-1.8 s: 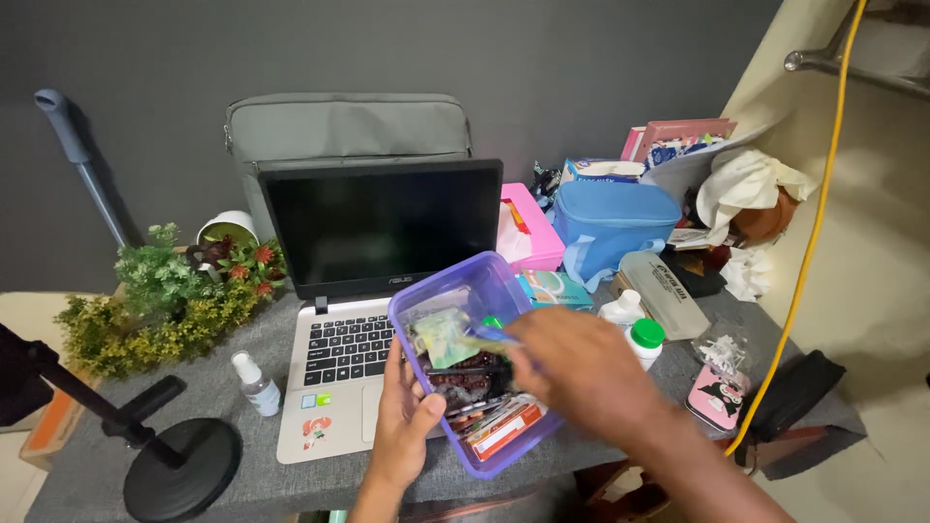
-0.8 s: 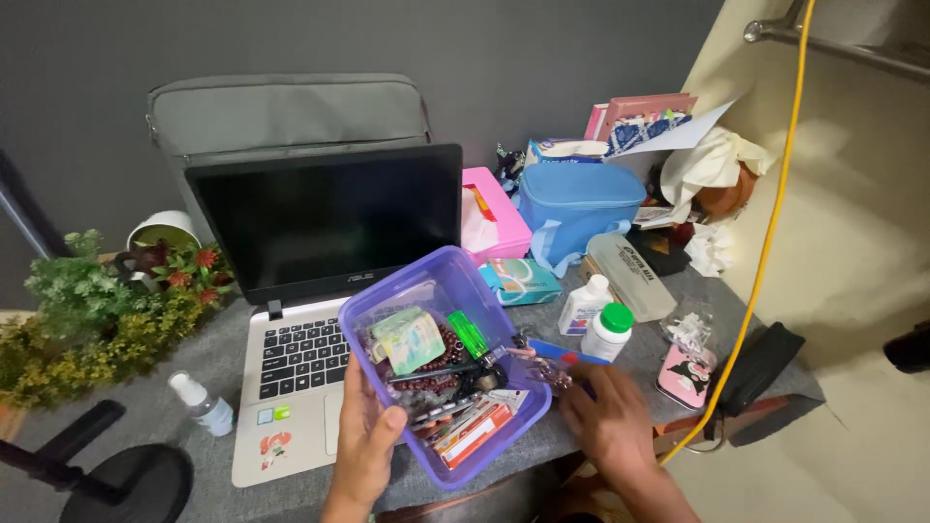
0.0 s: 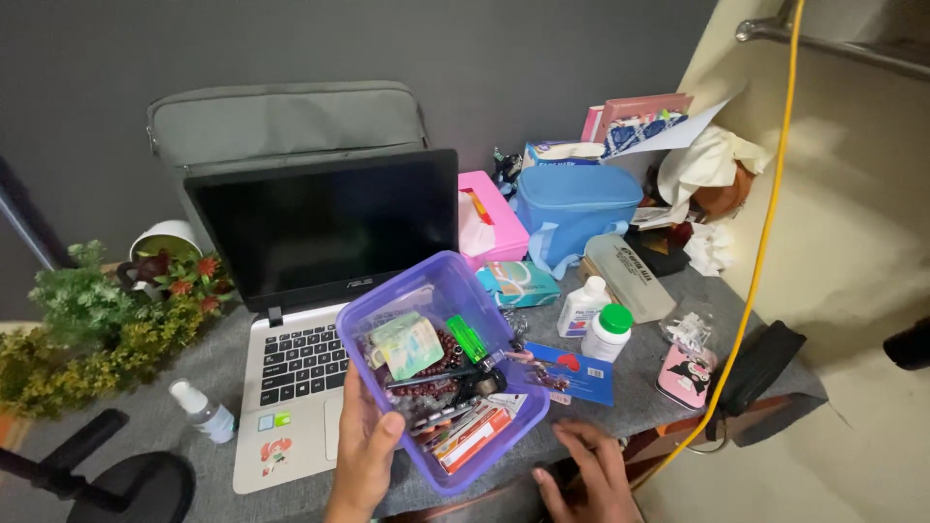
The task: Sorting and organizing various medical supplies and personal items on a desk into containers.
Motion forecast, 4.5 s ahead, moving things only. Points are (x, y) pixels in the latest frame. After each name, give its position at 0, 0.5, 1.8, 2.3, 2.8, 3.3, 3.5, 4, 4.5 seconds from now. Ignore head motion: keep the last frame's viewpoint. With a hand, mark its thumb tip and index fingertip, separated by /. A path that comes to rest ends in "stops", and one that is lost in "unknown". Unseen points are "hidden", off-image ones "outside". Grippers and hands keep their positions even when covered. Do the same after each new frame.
purple plastic container: (443, 370) (444, 380) (442, 380) (439, 385) (440, 390) (451, 384) (452, 384) (440, 381) (437, 375)
bunch of orange and white medicine strips: (468, 434) (464, 447) (482, 418) (448, 465) (436, 478) (598, 340) (629, 352) (560, 364) (582, 376)
folded banknotes: (407, 346) (406, 351) (413, 360) (413, 362) (414, 365) (413, 362) (418, 362) (414, 361) (411, 357)
dark red bead bracelets: (433, 378) (434, 378) (431, 402) (431, 403) (428, 409) (438, 401) (439, 406) (439, 390) (442, 383)
green lighter: (466, 338) (467, 344) (469, 351) (469, 352) (471, 357) (470, 351) stops
right hand: (539, 473)/(561, 430) (532, 501)/(542, 484) (511, 415)/(493, 391) (475, 478)/(463, 449) (469, 491)/(459, 472) (628, 382)/(662, 331) (642, 389)/(650, 357) (560, 402)/(560, 366) (586, 429)/(610, 414)

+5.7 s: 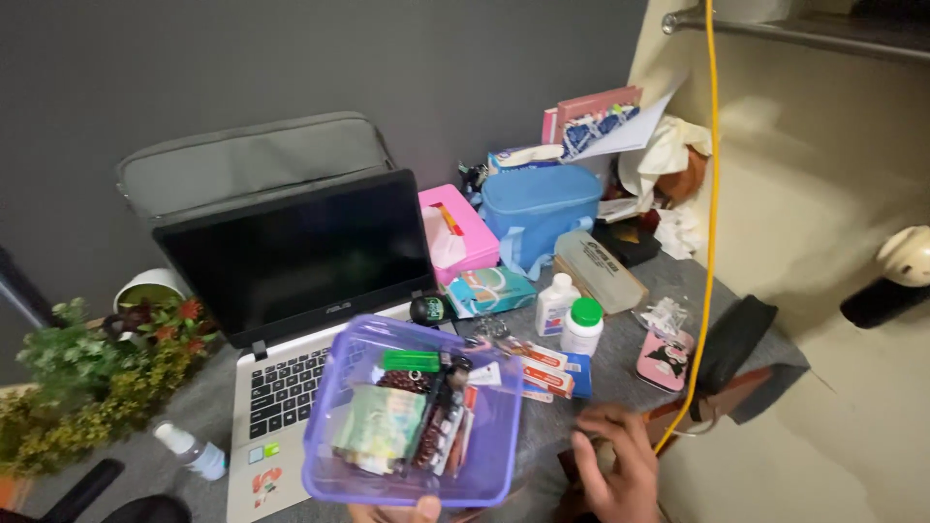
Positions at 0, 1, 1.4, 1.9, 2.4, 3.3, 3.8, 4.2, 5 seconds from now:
purple plastic container: (414, 414) (402, 401) (408, 399) (410, 394) (411, 394) (411, 395) (406, 395) (412, 399) (415, 415)
stack of blue and yellow medicine packets: (573, 375) (573, 375) (573, 375) (573, 375) (573, 375) (573, 375) (573, 375) (567, 351) (543, 374)
bunch of orange and white medicine strips: (543, 369) (543, 369) (543, 369) (543, 369) hidden hidden hidden (539, 351) (517, 356)
small clear and white packet: hidden (433, 409) (448, 392) (596, 333) (537, 363) (532, 383) (529, 394) (527, 395) (523, 400)
single orange and white medicine strip: (462, 429) (460, 443) (461, 439) (462, 434) (466, 434) (465, 435) (460, 433) (465, 435) (453, 471)
folded banknotes: (381, 427) (375, 412) (381, 407) (379, 407) (382, 407) (382, 406) (376, 410) (381, 411) (386, 419)
green lighter: (411, 360) (418, 373) (419, 374) (419, 375) (422, 376) (418, 375) (412, 376) (417, 377) (417, 383)
left hand: (432, 484)/(350, 433) (409, 474)/(355, 417) (407, 467)/(357, 414) (404, 465)/(357, 417) (404, 465)/(359, 418) (408, 467)/(360, 416) (405, 469)/(351, 421) (406, 468)/(357, 418) (419, 499)/(354, 422)
right hand: (578, 436)/(584, 424) (464, 416)/(460, 401) (468, 401)/(466, 386) (607, 350)/(611, 335) (553, 396)/(539, 357) (480, 463)/(468, 444) (499, 462)/(499, 405) (521, 417)/(516, 382) (480, 479)/(455, 463)

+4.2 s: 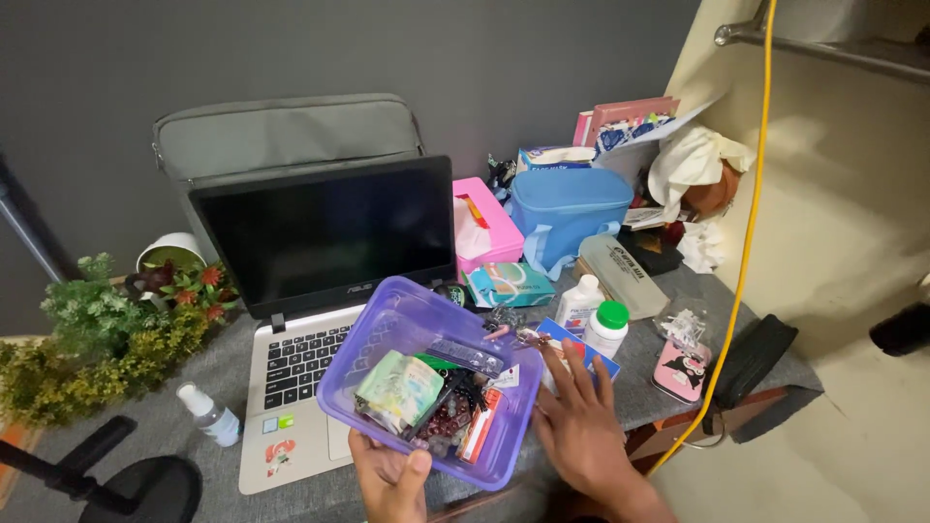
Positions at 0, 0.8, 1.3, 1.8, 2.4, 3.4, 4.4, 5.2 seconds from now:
purple plastic container: (430, 384) (434, 399) (430, 401) (434, 402) (439, 400) (439, 399) (495, 421) (526, 433)
single orange and white medicine strip: (480, 424) (470, 457) (476, 468) (515, 401) (427, 441) (501, 357) (466, 381) (490, 417)
folded banknotes: (398, 392) (405, 400) (408, 403) (414, 400) (397, 398) (448, 308) (466, 423) (493, 436)
dark red bead bracelets: (448, 421) (450, 429) (452, 434) (463, 430) hidden (460, 362) (487, 486) (503, 487)
green lighter: (436, 363) (438, 368) (443, 374) (447, 373) hidden hidden (509, 444) (550, 473)
left hand: (421, 451)/(372, 398) (434, 481)/(371, 401) (431, 481)/(371, 397) (431, 482)/(371, 397) (431, 485)/(363, 398) (429, 465)/(374, 387) (426, 448)/(413, 374) (459, 434)/(446, 375)
right hand: (535, 413)/(533, 377) (497, 468)/(472, 450) (498, 469)/(486, 450) (511, 428)/(512, 374) (447, 436)/(415, 391) (465, 369)/(468, 320) (492, 402)/(461, 360) (527, 427)/(475, 410)

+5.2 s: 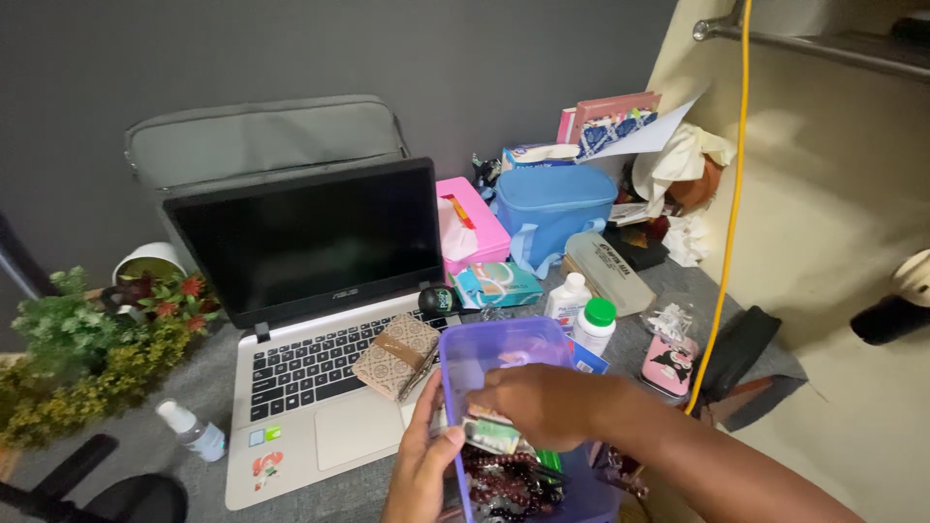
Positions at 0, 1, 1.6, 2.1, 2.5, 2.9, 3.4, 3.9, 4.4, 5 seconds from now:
purple plastic container: (523, 429) (509, 416) (517, 421) (516, 423) (520, 429) (518, 424) (516, 421) (518, 421) (517, 422) (508, 414)
bunch of orange and white medicine strips: hidden (571, 347) (572, 329) (573, 313) (512, 368) (500, 374) (496, 368) (483, 372) (474, 390) (477, 388)
single orange and white medicine strip: (487, 414) (517, 420) (517, 420) (523, 425) (523, 429) hidden hidden hidden hidden (521, 431)
left hand: (456, 433)/(441, 374) (435, 430)/(433, 383) (448, 436)/(440, 383) (444, 435)/(440, 382) (447, 434)/(442, 383) (450, 433)/(444, 384) (453, 430)/(443, 384) (453, 431)/(445, 386) (451, 428)/(443, 386) (435, 427)/(434, 385)
right hand: (525, 422)/(472, 408) (572, 370)/(580, 338) (559, 371)/(548, 336) (582, 345)/(597, 312) (538, 396)/(532, 365) (536, 404)/(535, 385) (526, 405)/(524, 387) (523, 392)/(518, 371) (509, 401)/(491, 384) (593, 379)/(595, 356)

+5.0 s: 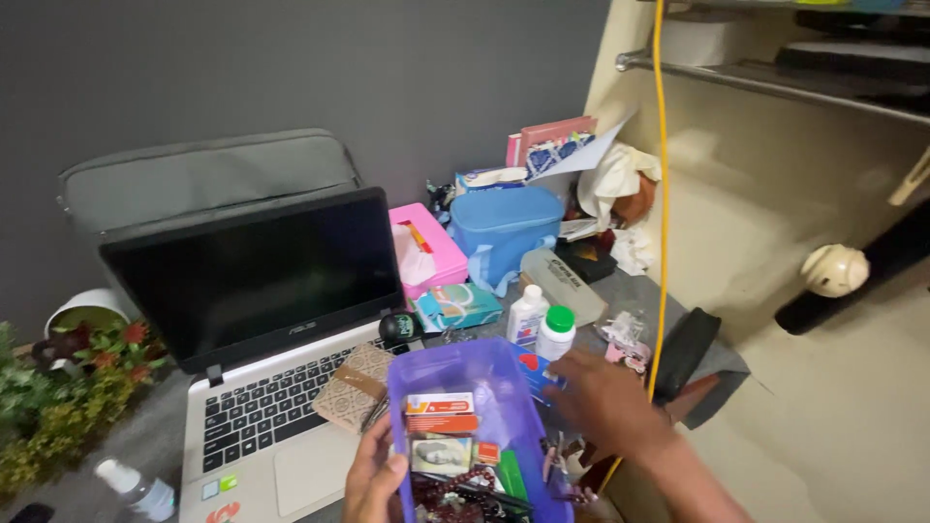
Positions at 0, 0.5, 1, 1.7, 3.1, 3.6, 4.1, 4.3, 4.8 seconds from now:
stack of blue and yellow medicine packets: (536, 373) (531, 357) (534, 346) (535, 337) (474, 400) (477, 417) (483, 411) (485, 412) (480, 401)
left hand: (399, 458)/(397, 414) (395, 456)/(394, 417) (407, 455)/(400, 411) (413, 454)/(402, 413) stops
right hand: (550, 393)/(550, 370) (548, 384)/(547, 365) (553, 372)/(554, 352) (571, 370)/(583, 324) (504, 441)/(507, 430) (519, 437)/(514, 431) (528, 502)/(513, 489) (527, 499)/(525, 491) (519, 486)/(524, 481)

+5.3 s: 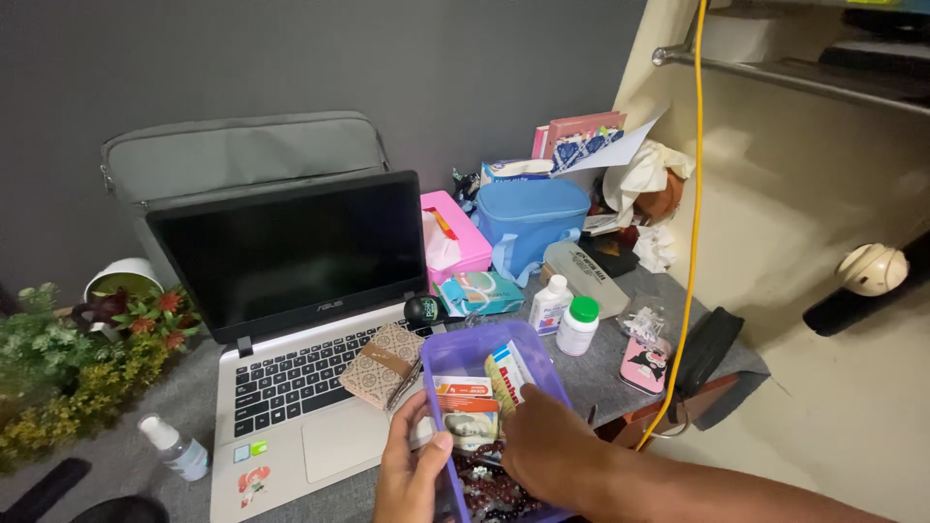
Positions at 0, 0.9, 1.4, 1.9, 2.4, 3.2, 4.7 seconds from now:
stack of blue and yellow medicine packets: (509, 381) (514, 384) (510, 400) (516, 390) (536, 439) (536, 424) (538, 429)
folded banknotes: (471, 427) (472, 428) (476, 418) (481, 410) (486, 426) (488, 414) (488, 417)
green lighter: hidden hidden hidden (531, 456) (551, 371) (779, 383) (832, 464)
right hand: (525, 469)/(541, 472) (533, 474)/(541, 463) (536, 482)/(532, 469) (538, 469)/(524, 460) (560, 395)/(532, 339) (806, 377)/(799, 362) (858, 466)/(855, 449)

